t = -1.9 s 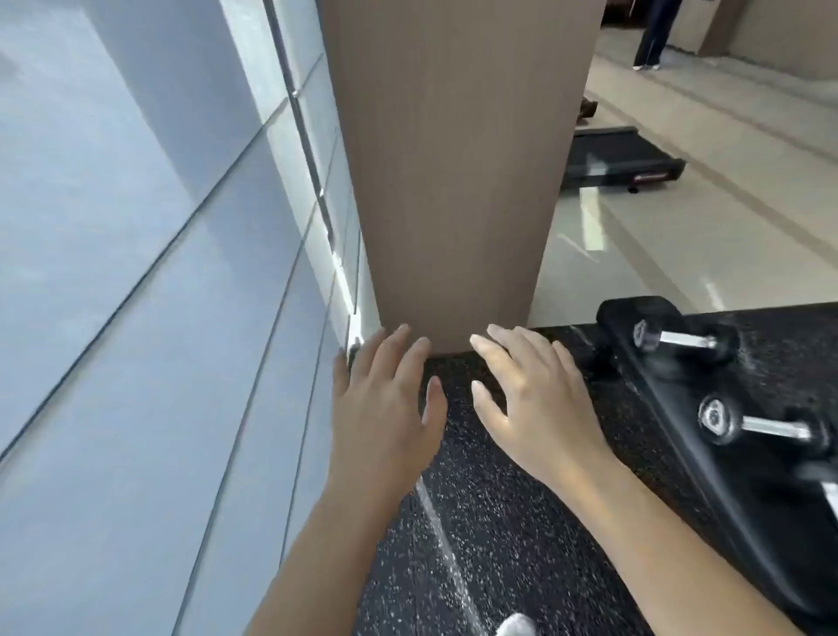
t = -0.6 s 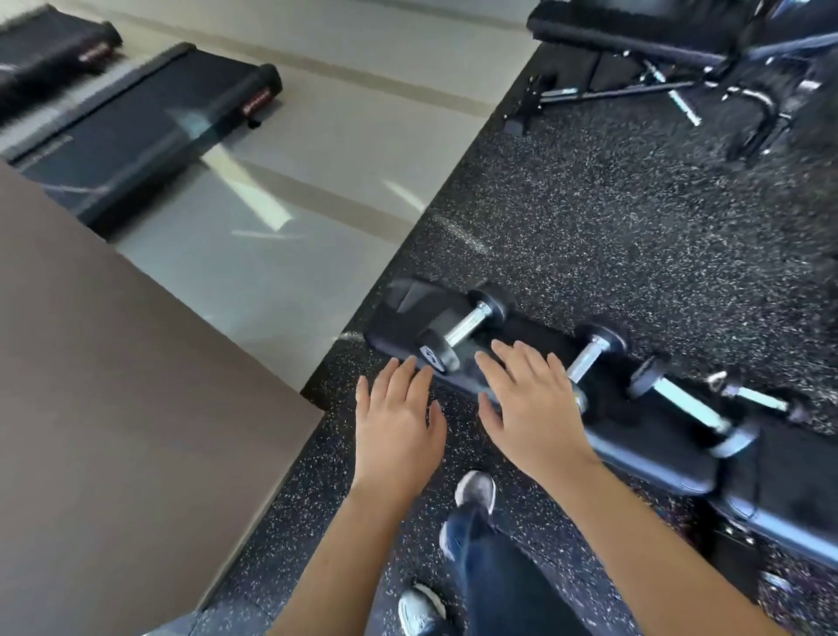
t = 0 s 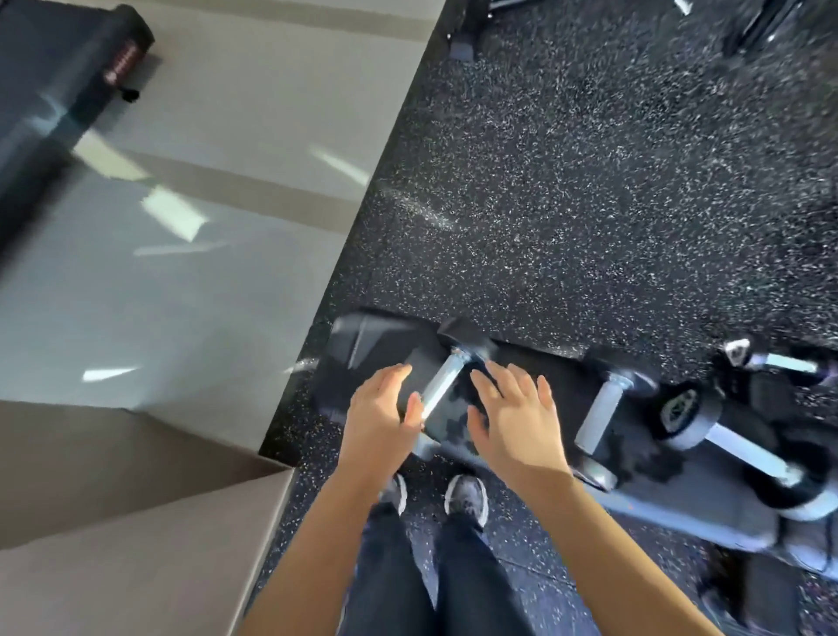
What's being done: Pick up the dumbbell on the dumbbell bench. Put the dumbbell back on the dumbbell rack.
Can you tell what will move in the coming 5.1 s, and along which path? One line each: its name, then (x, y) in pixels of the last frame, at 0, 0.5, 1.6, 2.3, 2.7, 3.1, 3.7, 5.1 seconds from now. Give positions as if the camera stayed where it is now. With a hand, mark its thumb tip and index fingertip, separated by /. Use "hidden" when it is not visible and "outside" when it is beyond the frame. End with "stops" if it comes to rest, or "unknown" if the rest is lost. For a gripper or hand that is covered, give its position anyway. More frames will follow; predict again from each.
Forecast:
black dumbbell marked 4: (441, 383) (441, 383) (443, 399) (606, 517) outside hidden hidden hidden
left hand: (414, 391)/(409, 361) (431, 388)/(424, 370) (430, 417)/(442, 406) (581, 561)/(589, 525) unknown
right hand: (477, 411)/(480, 379) (442, 388)/(455, 375) (442, 363)/(450, 365) (638, 441)/(656, 443) outside unknown

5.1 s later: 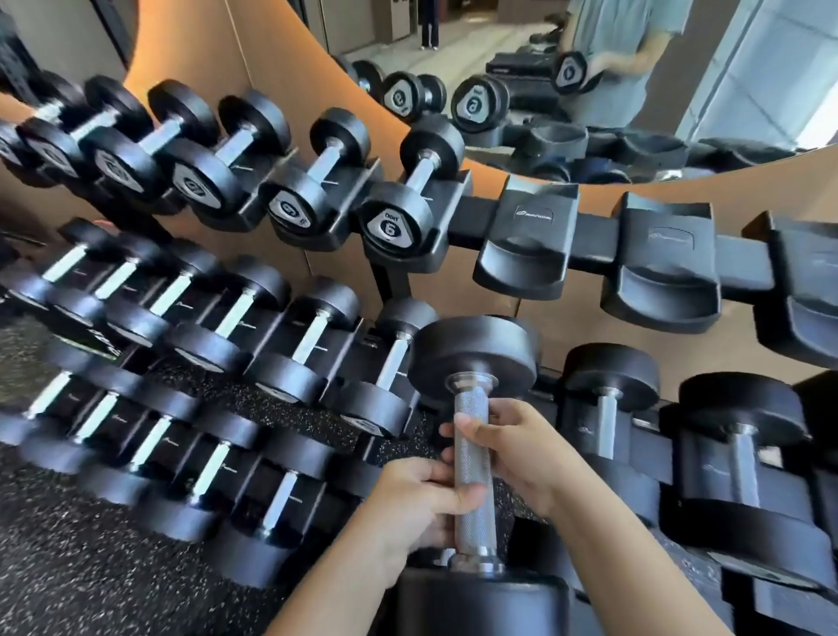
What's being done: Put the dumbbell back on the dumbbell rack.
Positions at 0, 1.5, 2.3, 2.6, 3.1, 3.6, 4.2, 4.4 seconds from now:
black dumbbell marked 4: (473, 472) (522, 205) (538, 195) (539, 186) (540, 177) (543, 181) (534, 180) (525, 182)
left hand: (484, 496)/(479, 486) (525, 225)/(523, 228) (543, 208)/(542, 209) (536, 206)/(535, 200) (520, 226)/(523, 202) (524, 230)/(526, 203) (513, 235)/(513, 204) (486, 260)/(493, 235)
right hand: (452, 416)/(449, 418) (516, 194)/(522, 198) (535, 189)/(538, 193) (539, 197)/(544, 191) (535, 228)/(545, 209) (544, 238)/(553, 212) (544, 240)/(558, 220) (520, 265)/(534, 241)

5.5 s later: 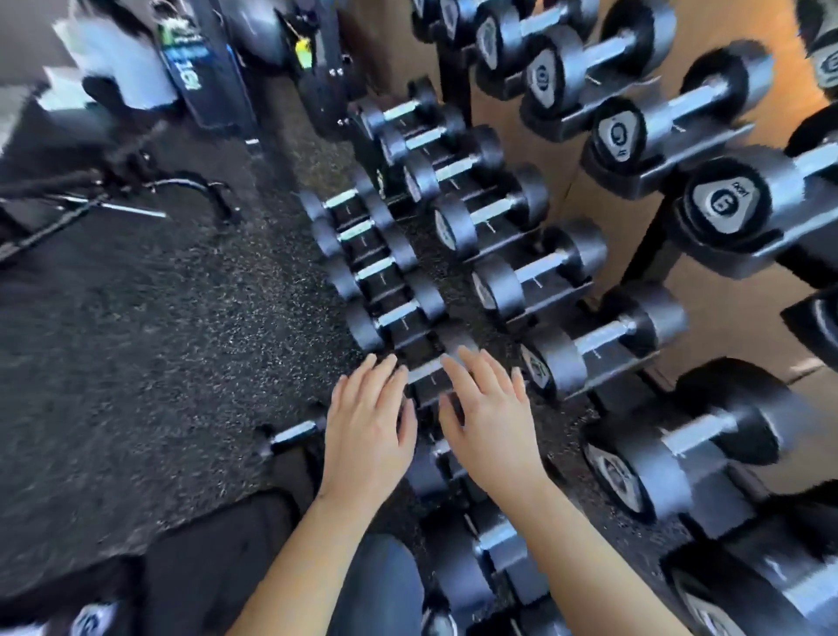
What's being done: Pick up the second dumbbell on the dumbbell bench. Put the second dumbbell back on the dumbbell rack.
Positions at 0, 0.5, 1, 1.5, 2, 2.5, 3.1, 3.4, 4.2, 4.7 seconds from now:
left hand: (404, 409)/(399, 376) (151, 589)/(145, 551) outside outside outside outside outside outside outside unknown
right hand: (446, 402)/(450, 363) (228, 530)/(222, 485) outside outside outside outside/(30, 623) outside outside outside unknown

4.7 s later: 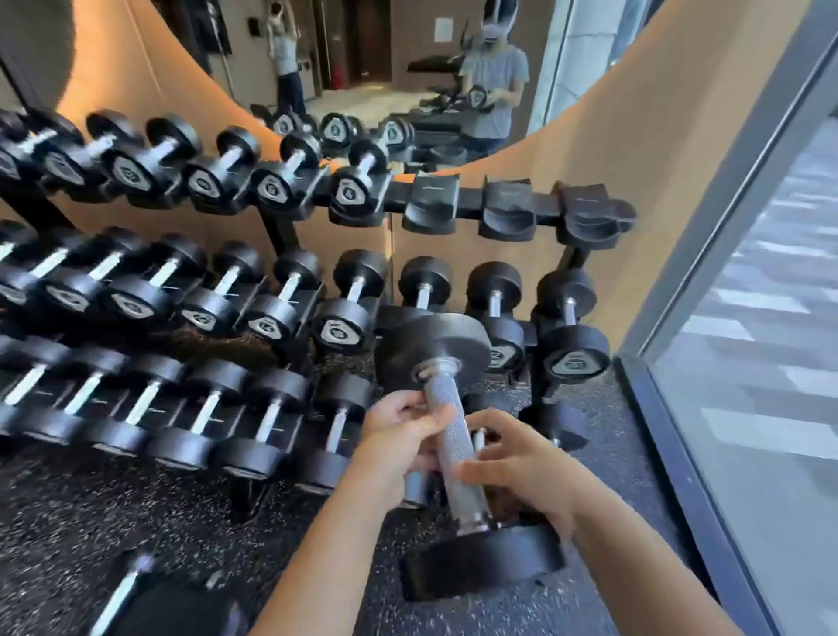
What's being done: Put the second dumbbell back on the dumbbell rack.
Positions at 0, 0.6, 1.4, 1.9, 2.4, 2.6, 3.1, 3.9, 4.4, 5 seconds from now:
small black dumbbell marked 2: (456, 446) (524, 322) (505, 213) (511, 191) (509, 191) (507, 192) (508, 185) stops
left hand: (453, 411)/(448, 404) (525, 298)/(521, 294) (507, 201)/(505, 195) (512, 179)/(509, 175) (510, 179)/(507, 175) (508, 181)/(504, 178) (505, 184)/(503, 179) (491, 205)/(496, 191) stops
right hand: (450, 477)/(450, 438) (518, 324)/(520, 312) (497, 202)/(503, 203) (507, 184)/(511, 182) (506, 185)/(510, 180) (504, 185)/(509, 180) (514, 183)/(517, 180) (516, 195)/(514, 183) (520, 198)/(521, 184) (519, 199)/(522, 183)

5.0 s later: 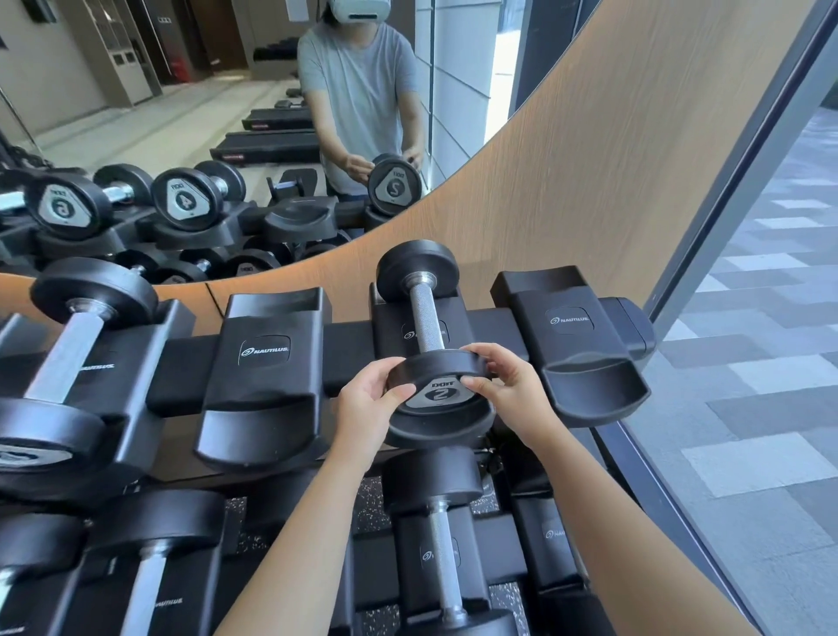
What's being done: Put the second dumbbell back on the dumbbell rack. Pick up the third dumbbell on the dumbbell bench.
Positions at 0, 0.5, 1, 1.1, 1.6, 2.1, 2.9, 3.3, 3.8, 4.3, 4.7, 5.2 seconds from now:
left hand: (408, 390)/(408, 362) (418, 391)/(408, 356) (377, 555)/(366, 507) (361, 626)/(345, 572) outside unknown
right hand: (460, 382)/(460, 352) (468, 383)/(467, 350) (448, 526)/(444, 476) (427, 582)/(419, 528) outside unknown

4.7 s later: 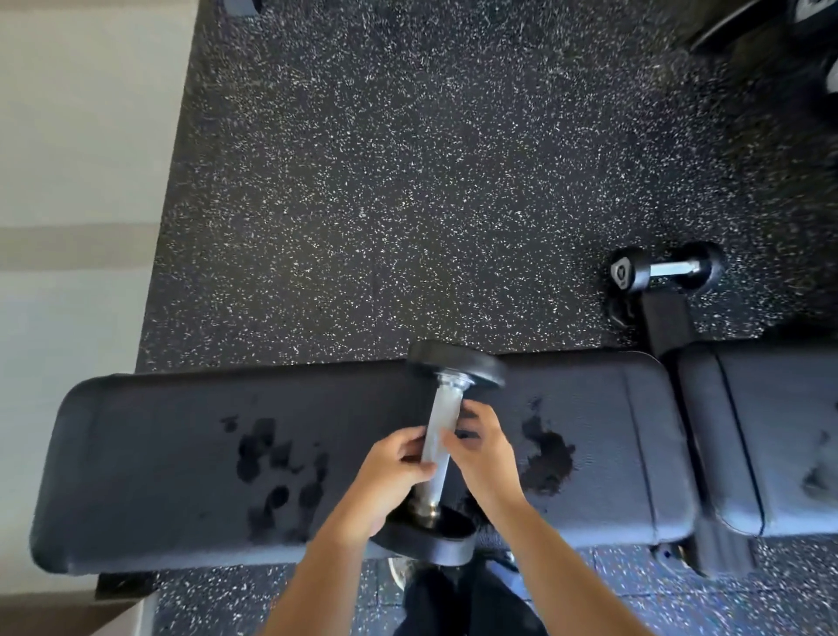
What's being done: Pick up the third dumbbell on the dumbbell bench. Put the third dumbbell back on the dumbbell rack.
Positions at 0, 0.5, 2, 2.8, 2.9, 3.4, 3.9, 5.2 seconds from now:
small black dumbbell with thin heads: (439, 446) (456, 461) hidden hidden hidden hidden hidden hidden
left hand: (435, 470)/(439, 434) (457, 481)/(457, 452) unknown
right hand: (440, 432)/(452, 405) (445, 438)/(467, 396) unknown

